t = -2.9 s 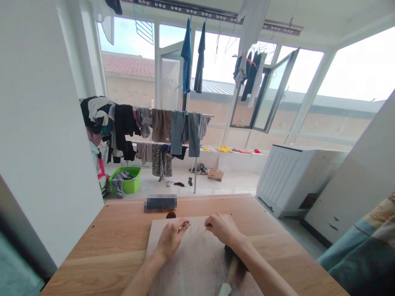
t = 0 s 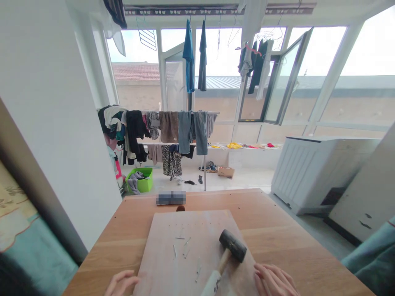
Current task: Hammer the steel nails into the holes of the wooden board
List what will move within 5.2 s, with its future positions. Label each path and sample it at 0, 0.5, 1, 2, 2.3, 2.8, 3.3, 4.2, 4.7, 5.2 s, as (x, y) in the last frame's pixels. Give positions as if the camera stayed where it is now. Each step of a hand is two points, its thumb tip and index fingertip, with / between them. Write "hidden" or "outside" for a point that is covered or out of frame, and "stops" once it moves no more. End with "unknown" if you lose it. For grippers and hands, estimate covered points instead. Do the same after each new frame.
black mallet with wooden handle: (227, 254) (227, 254) (245, 252) (245, 235) (246, 234) (243, 229) (234, 222) (242, 232) stops

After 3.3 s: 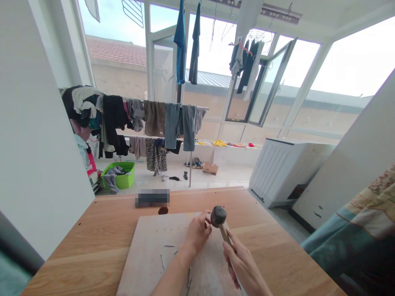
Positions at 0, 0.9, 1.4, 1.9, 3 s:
black mallet with wooden handle: (223, 229) (230, 237) stops
left hand: (209, 228)/(215, 216) (189, 251)/(197, 249) (193, 274)/(193, 276) (202, 222)/(205, 217) (202, 226)/(206, 225)
right hand: (222, 240)/(221, 229) (228, 250)/(226, 241) stops

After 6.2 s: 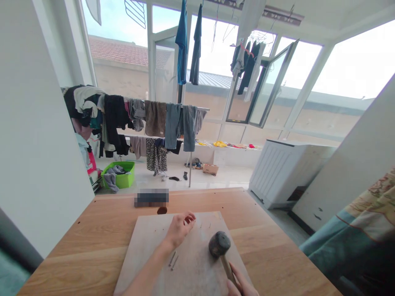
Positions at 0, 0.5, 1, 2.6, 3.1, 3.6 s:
steel nail: hidden hidden hidden (185, 232) (182, 222) (183, 224)
left hand: (194, 220)/(195, 220) (192, 226)/(195, 226) (193, 227)/(196, 223) (181, 239)/(188, 237) (185, 225)/(188, 222) (185, 227)/(187, 225)

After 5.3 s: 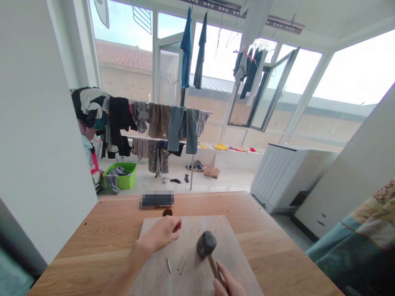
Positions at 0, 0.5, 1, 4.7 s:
left hand: (175, 233)/(180, 233) (180, 231)/(185, 233) (183, 231)/(185, 226) (175, 233)/(179, 227)

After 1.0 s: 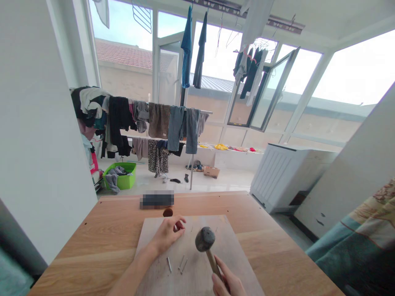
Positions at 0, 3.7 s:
left hand: (184, 231)/(186, 225) (175, 233)/(180, 227)
right hand: (212, 269)/(209, 256) (205, 262)/(202, 250)

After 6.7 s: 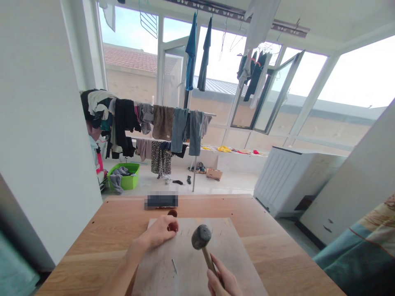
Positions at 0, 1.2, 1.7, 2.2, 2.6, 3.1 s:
steel nail: (175, 266) (175, 268) (170, 244) (167, 226) stops
left hand: (173, 234)/(176, 234) (173, 265)/(169, 248) (177, 269)/(185, 266) (168, 228)/(169, 227) (169, 231)/(168, 229) (167, 233)/(167, 230)

